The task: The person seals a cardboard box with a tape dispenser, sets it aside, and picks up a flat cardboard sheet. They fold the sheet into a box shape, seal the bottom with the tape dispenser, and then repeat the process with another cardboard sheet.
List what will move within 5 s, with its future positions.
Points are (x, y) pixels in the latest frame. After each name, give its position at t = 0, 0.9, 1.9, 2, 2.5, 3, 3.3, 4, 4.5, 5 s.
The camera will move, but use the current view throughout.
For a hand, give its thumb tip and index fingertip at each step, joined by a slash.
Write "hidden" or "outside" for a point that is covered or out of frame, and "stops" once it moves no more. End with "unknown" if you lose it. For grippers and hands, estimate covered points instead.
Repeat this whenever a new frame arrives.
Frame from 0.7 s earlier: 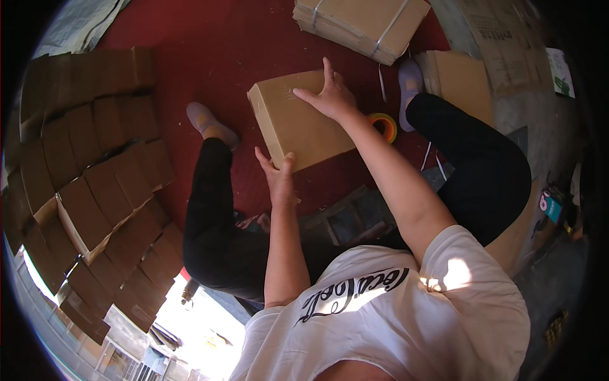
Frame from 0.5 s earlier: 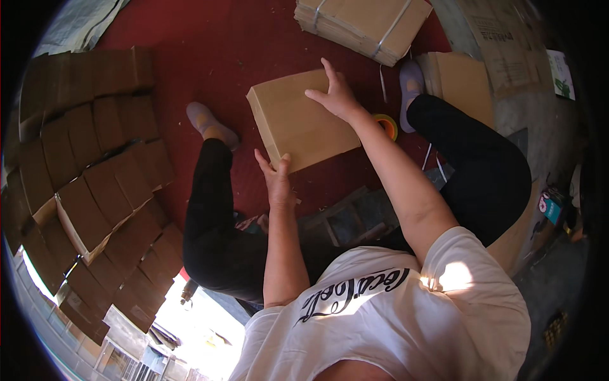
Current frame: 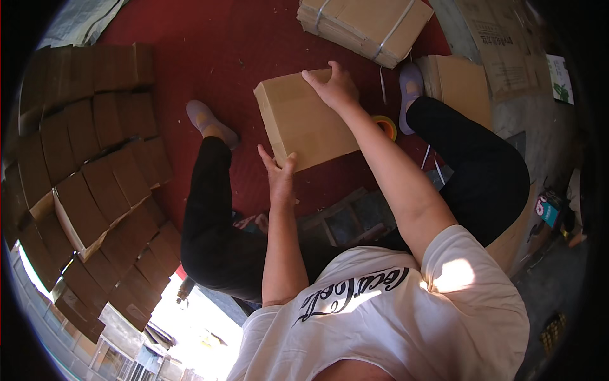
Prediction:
brown cardboard box: (306, 120) (314, 123) (315, 132) (314, 133) (313, 135) (317, 135) (314, 135) (315, 133) (316, 121) (316, 121)
blue and orange tape dispenser: (383, 129) (383, 129) (383, 129) (383, 129) (383, 129) (383, 129) (383, 129) (372, 111) (349, 145) (321, 190)
left hand: (294, 153)/(262, 147) (309, 159)/(262, 138) (281, 140)/(265, 140) (276, 142)/(267, 140) (256, 144)/(273, 134) (268, 136)/(268, 137) (267, 136)/(267, 136) (262, 136)/(268, 134) (268, 133)/(269, 123) (284, 172)/(295, 178)
right hand: (308, 75)/(333, 64) (331, 69)/(341, 64) (308, 95)/(318, 88) (310, 93)/(319, 89) (321, 90)/(326, 90) (329, 94)/(327, 99) (373, 103)/(377, 106) (366, 117)/(376, 110) (361, 160)/(358, 139) (339, 205)/(323, 175)

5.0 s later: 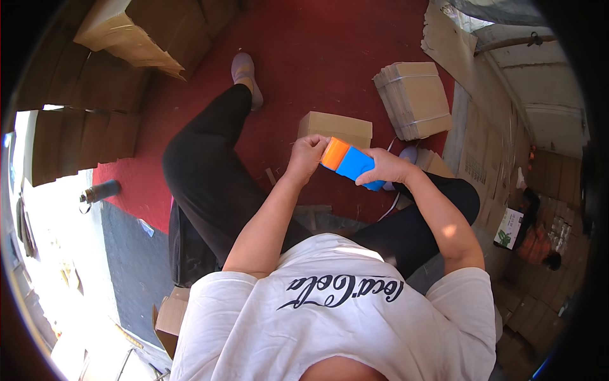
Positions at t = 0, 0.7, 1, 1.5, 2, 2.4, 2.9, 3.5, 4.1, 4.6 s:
blue and orange tape dispenser: (353, 163) (255, 93) (256, 89) (253, 78) (268, 77) (265, 50) (311, 20) (353, 49) (408, 79) (432, 94)
left hand: (329, 136)/(332, 146) (286, 120)/(291, 126) (289, 123)/(294, 127) (307, 130)/(305, 133) (310, 121)/(304, 120) (314, 117)/(316, 116) unknown
right hand: (359, 181)/(353, 158) (338, 142)/(349, 139) (335, 139)/(349, 138) (331, 138)/(347, 137) (335, 140)/(352, 137) (331, 138)/(343, 137) (335, 139)/(338, 134) (367, 144)/(366, 138) (398, 151)/(396, 149) (405, 157)/(400, 154)

